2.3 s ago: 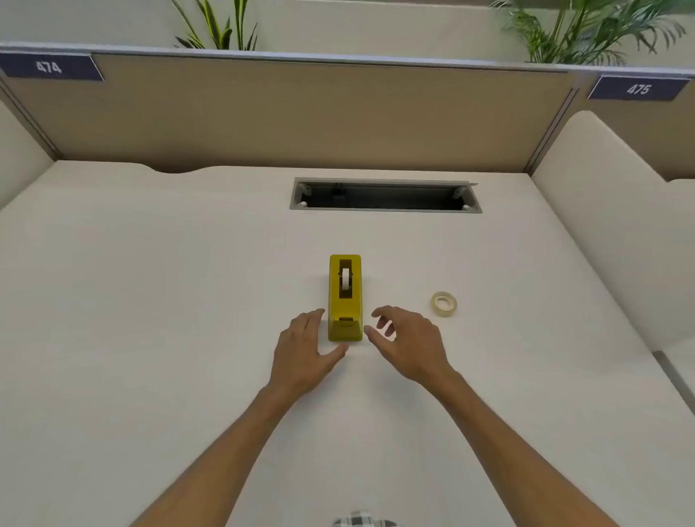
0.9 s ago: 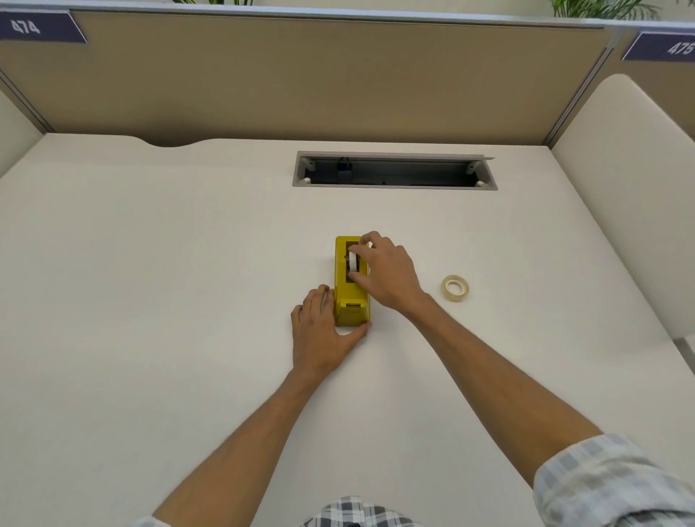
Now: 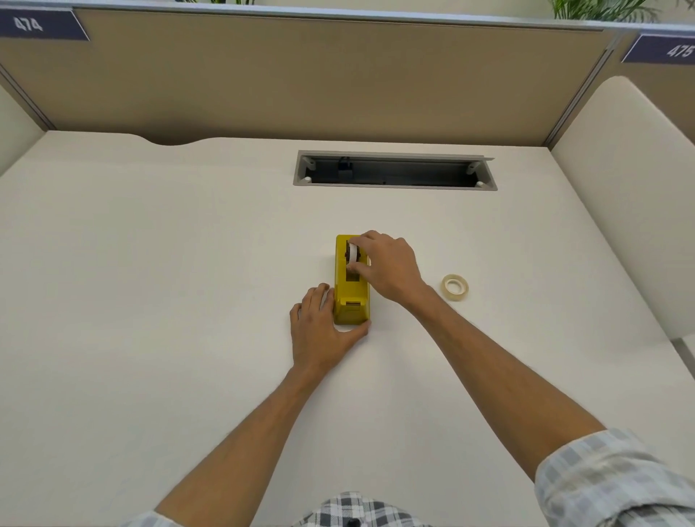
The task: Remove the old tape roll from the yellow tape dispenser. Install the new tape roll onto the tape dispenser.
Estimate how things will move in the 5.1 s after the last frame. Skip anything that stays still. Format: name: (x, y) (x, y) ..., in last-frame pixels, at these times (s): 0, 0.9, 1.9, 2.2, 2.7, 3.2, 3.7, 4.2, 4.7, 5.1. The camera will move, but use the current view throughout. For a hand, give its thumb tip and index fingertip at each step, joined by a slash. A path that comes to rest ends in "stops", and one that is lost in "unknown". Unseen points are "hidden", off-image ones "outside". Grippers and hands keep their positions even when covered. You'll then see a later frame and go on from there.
thin white tape roll: (353, 254) (358, 284) (382, 298) (419, 281) (420, 285) (415, 290) (415, 292) (415, 292) (415, 292) hidden
black spindle hub: (349, 255) (353, 285) (357, 305) (355, 299) (362, 294) (362, 294) (364, 295) (365, 297) (367, 299) (372, 299)
full cream tape roll: (454, 287) (454, 287) (454, 287) (454, 287) (454, 287) (454, 287) (454, 287) (454, 286) (434, 276) (406, 298)
left hand: (368, 320)/(335, 293) (328, 306)/(331, 295) (349, 307)/(355, 285) (347, 306)/(351, 281) (354, 301)/(357, 277) (355, 301)/(358, 278) (357, 302)/(359, 279) (357, 304)/(359, 281) (358, 305)/(361, 282) (364, 305)/(368, 282)
right hand: (347, 260)/(351, 240) (351, 303)/(350, 267) (373, 318)/(378, 274) (407, 292)/(410, 265) (414, 298)/(423, 278) (409, 301)/(417, 286) (432, 290)/(446, 271) (441, 287)/(458, 274) (428, 283)/(438, 258) (402, 306)/(401, 272)

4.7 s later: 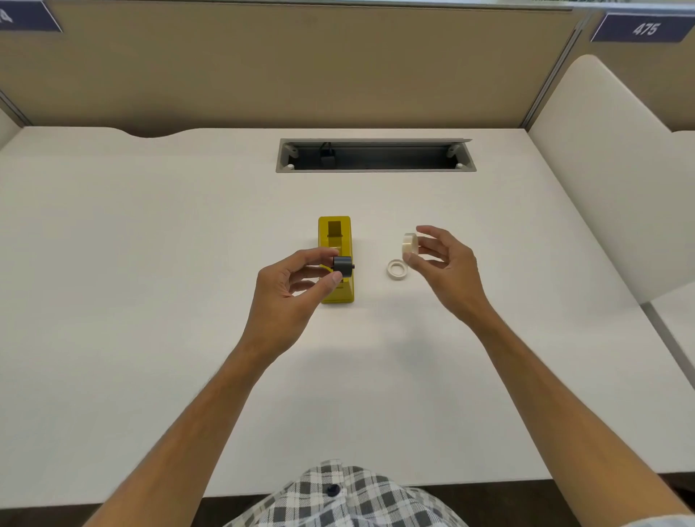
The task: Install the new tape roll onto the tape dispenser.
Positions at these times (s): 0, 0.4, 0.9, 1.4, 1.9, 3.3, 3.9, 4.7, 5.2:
black spindle hub: (343, 266) (348, 265) (348, 264) (349, 267) (347, 266) (343, 266) (339, 254) (333, 233) (332, 235)
full cream tape roll: (409, 246) (378, 261) (364, 269) (360, 272) (354, 273) (348, 268) (339, 252) (331, 227) (327, 227)
left hand: (336, 274)/(338, 252) (341, 274)/(345, 251) (341, 273)/(343, 250) (342, 277)/(342, 252) (341, 279)/(345, 255) (337, 280)/(339, 256) (320, 278)/(318, 256) (296, 310)/(286, 284) (296, 310)/(286, 285)
right hand: (406, 255)/(415, 231) (377, 272)/(377, 241) (362, 285)/(364, 239) (359, 286)/(359, 239) (354, 288)/(360, 255) (335, 268)/(357, 271) (335, 251)/(344, 259) (331, 231)/(341, 244) (332, 231)/(343, 242)

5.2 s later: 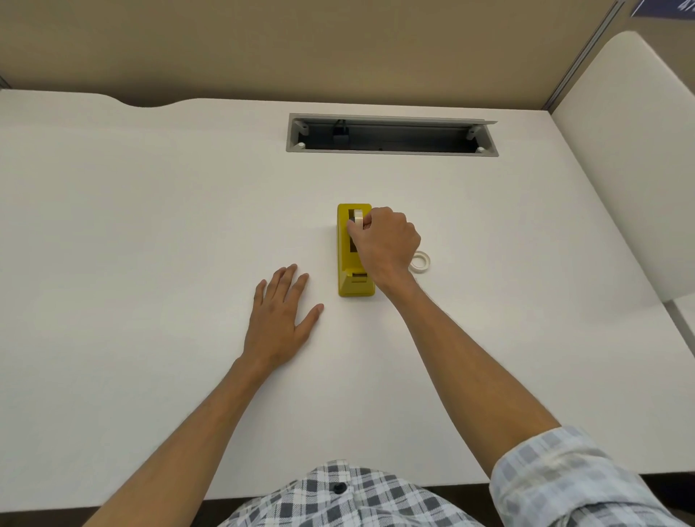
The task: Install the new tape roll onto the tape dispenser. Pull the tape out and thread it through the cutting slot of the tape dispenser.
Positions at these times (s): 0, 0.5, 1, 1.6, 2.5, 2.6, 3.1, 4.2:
left hand: (316, 304)/(303, 276) (315, 304)/(303, 276) (316, 304)/(304, 276) (316, 302)/(304, 276) (362, 236)/(357, 214) stops
right hand: (355, 220)/(366, 232) (354, 221)/(367, 234) (350, 232)/(362, 211) (357, 241)/(356, 215) (362, 233)/(365, 228) (361, 232)/(364, 229) (361, 231)/(363, 231) (362, 224)/(365, 234)

